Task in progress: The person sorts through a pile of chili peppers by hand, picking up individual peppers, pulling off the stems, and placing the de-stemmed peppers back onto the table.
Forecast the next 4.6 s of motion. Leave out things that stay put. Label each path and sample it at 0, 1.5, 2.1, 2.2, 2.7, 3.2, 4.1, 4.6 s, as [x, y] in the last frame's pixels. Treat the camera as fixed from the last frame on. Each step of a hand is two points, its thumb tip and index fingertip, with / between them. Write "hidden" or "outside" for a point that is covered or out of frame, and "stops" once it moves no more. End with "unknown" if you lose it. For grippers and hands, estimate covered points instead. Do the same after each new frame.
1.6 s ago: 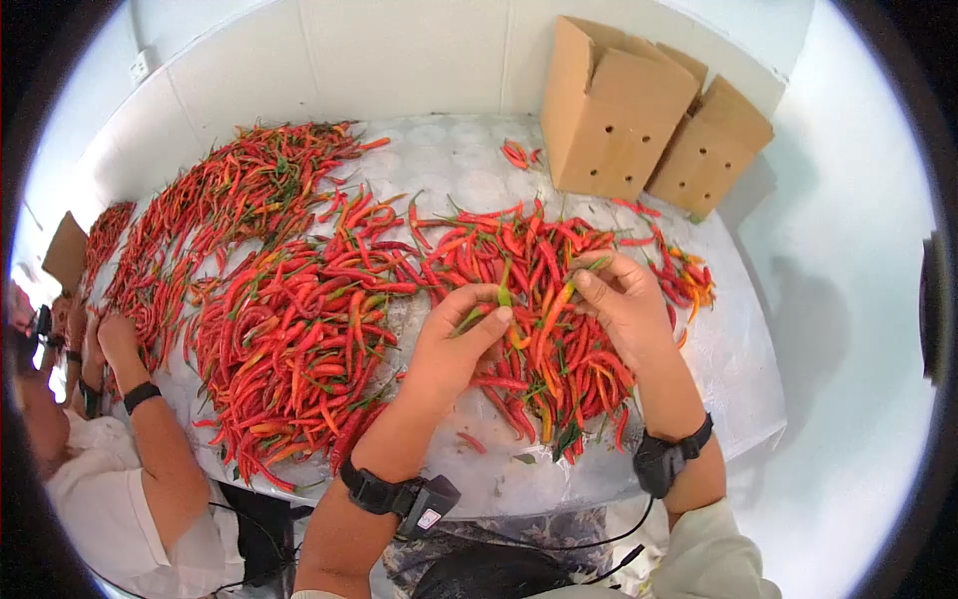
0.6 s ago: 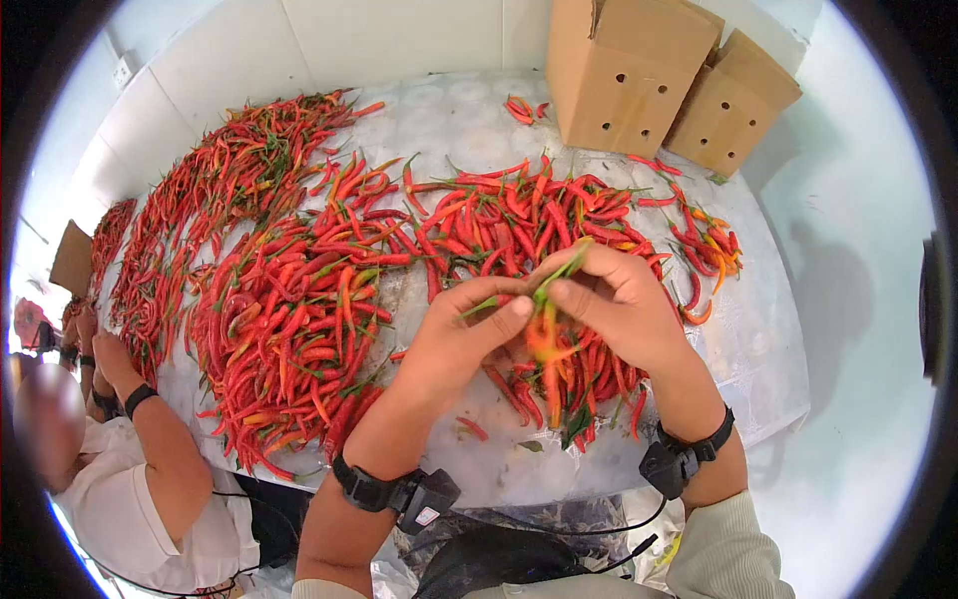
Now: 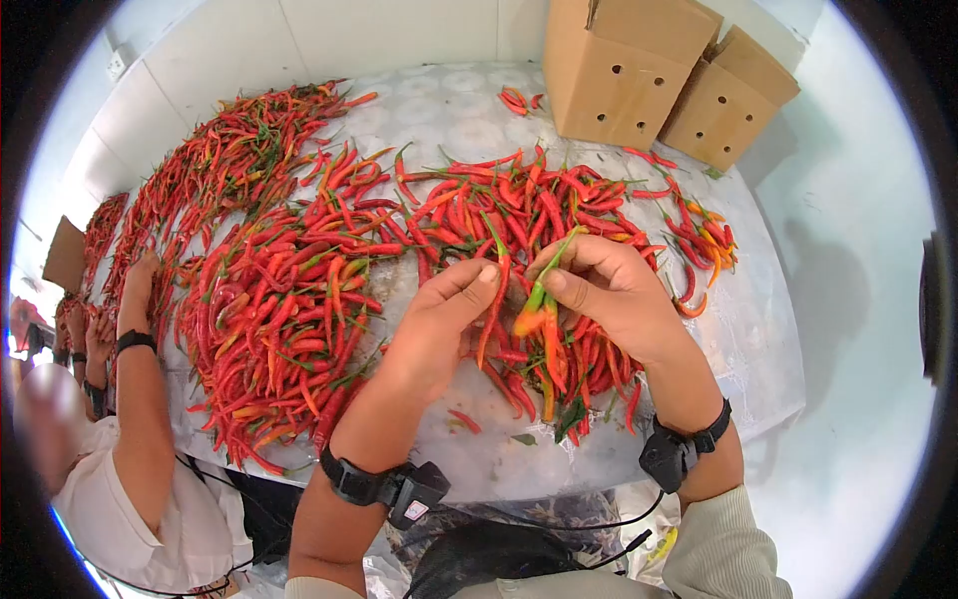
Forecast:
bunch of chili peppers with green stems: [495, 297] [482, 289] [474, 298] [475, 299] [473, 298] [447, 283] [456, 296] [458, 291]
left hand: [490, 267]/[514, 269] [481, 271]/[491, 256] [483, 265]/[496, 260] [482, 267]/[498, 261] [482, 268]/[490, 261] [462, 258]/[465, 255] [476, 273]/[473, 255] [475, 259]/[474, 239]
right hand: [545, 277]/[534, 277] [643, 224]/[653, 214] [539, 271]/[542, 258] [538, 265]/[546, 252] [572, 251]/[576, 236] [577, 240]/[586, 216] [582, 301]/[571, 282] [563, 276]/[567, 263]

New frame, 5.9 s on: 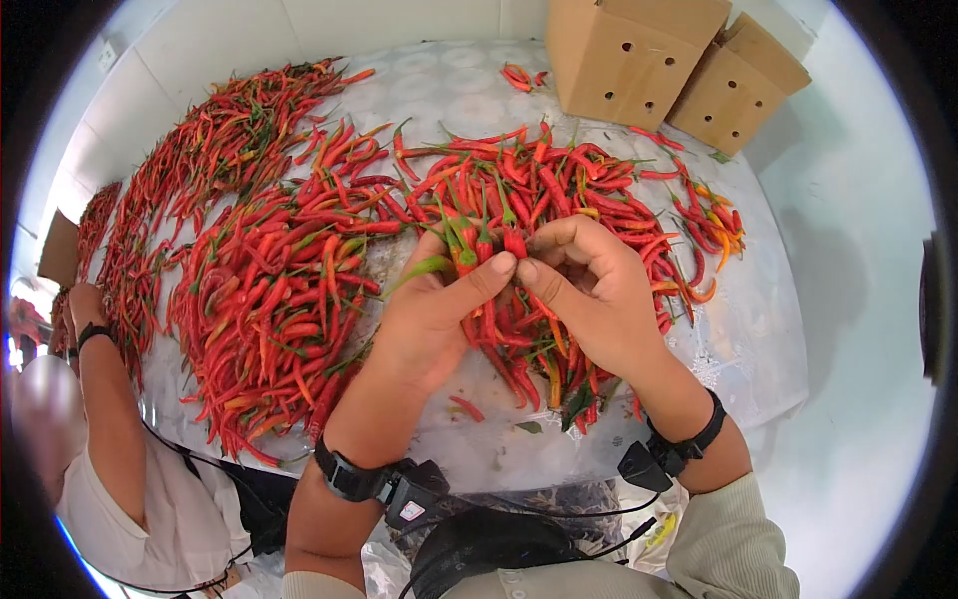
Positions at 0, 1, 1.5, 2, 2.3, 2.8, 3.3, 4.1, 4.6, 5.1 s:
bunch of chili peppers with green stems: [476, 270] [459, 280] [460, 279] [422, 264] [412, 262] [416, 267] [472, 289] [439, 278] [471, 290] [444, 280]
slender orange chili pepper: hidden hidden hidden hidden hidden hidden [522, 316] [515, 303] [530, 324] [471, 298]
left hand: [500, 257]/[479, 223] [476, 238]/[485, 237] [474, 241]/[481, 225] [443, 231]/[444, 217] [418, 224]/[433, 215] [429, 225]/[442, 223] [501, 255]/[503, 244] [456, 237]/[462, 240] [510, 263]/[505, 241] [464, 251]/[464, 231]
right hand: [525, 270]/[531, 252] [567, 255]/[561, 232] [550, 280]/[543, 264] [525, 319]/[526, 297] [517, 332]/[522, 307] [543, 283]/[539, 261] [560, 276]/[579, 246] [560, 297]/[552, 276] [545, 286]/[535, 267] [544, 363]/[545, 334]

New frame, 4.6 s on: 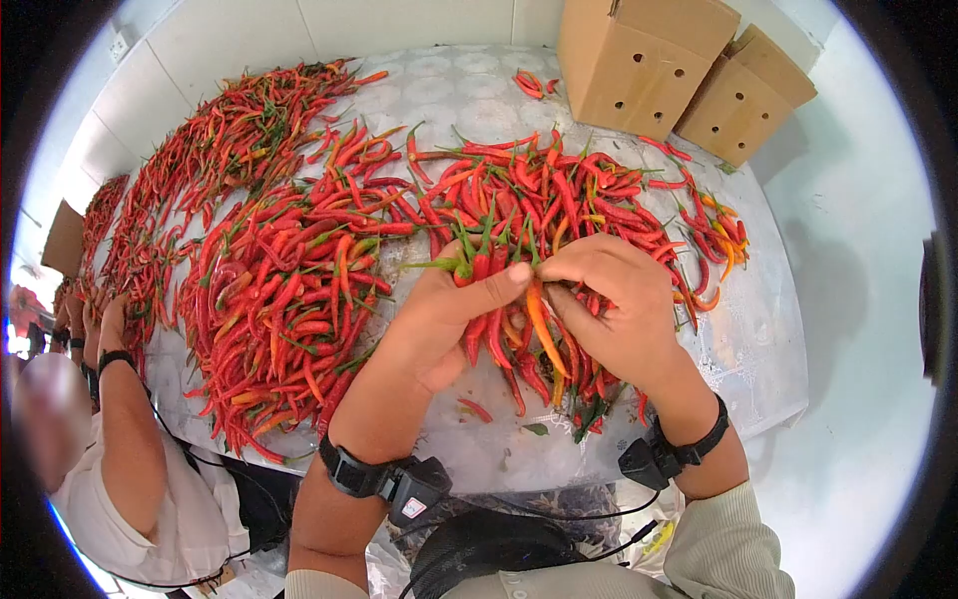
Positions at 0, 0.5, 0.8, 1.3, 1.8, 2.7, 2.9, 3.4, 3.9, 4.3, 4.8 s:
bunch of chili peppers with green stems: [485, 292] [459, 282] [455, 282] [492, 299] [456, 281] [468, 292] [469, 290] [484, 291] [482, 294] [476, 289] [489, 291]
slender orange chili pepper: [543, 326] [487, 300] [476, 310] [503, 336] [473, 301] [489, 312] [489, 312] [504, 318] [499, 318] [498, 319] [509, 325]
stemless red chili pepper: hidden hidden hidden hidden hidden hidden hidden [552, 297] [514, 280] [494, 264] [509, 273]
short yellow chili pepper: [558, 386] [558, 386] [558, 386] [558, 386] [558, 386] [558, 386] [558, 386] [558, 386] [558, 386] [567, 339] [577, 260]
left hand: [524, 267]/[519, 245] [480, 254]/[479, 234] [480, 252]/[482, 242] [521, 283]/[515, 247] [471, 246]/[487, 243] [503, 266]/[491, 238] [496, 263]/[489, 244] [511, 271]/[505, 239] [511, 271]/[505, 243] [487, 256]/[501, 249] [498, 265]/[508, 252]
right hand: [557, 290]/[548, 271] [553, 365]/[555, 337] [547, 353]/[546, 332] [557, 282]/[570, 258] [571, 326]/[586, 315] [574, 329]/[588, 305] [574, 348]/[586, 329] [564, 281]/[563, 270] [557, 330]/[572, 309] [568, 372]/[575, 342] [592, 248]/[586, 235]

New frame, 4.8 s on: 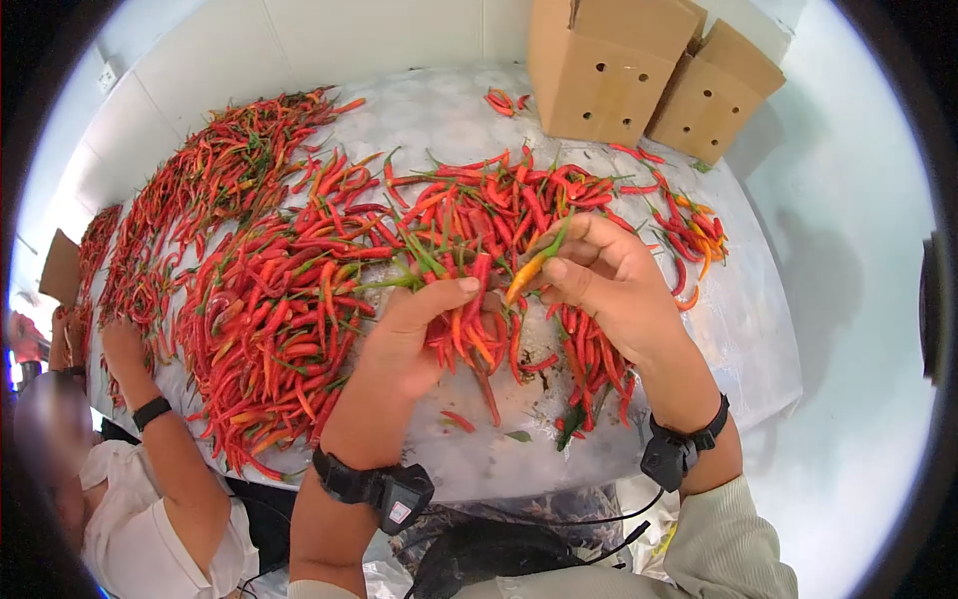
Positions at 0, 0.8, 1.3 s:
left hand: [465, 282]/[476, 269] [474, 296]/[473, 274] [477, 299]/[474, 274]
right hand: [550, 259]/[544, 248] [724, 209]/[732, 206] [675, 242]/[678, 226]

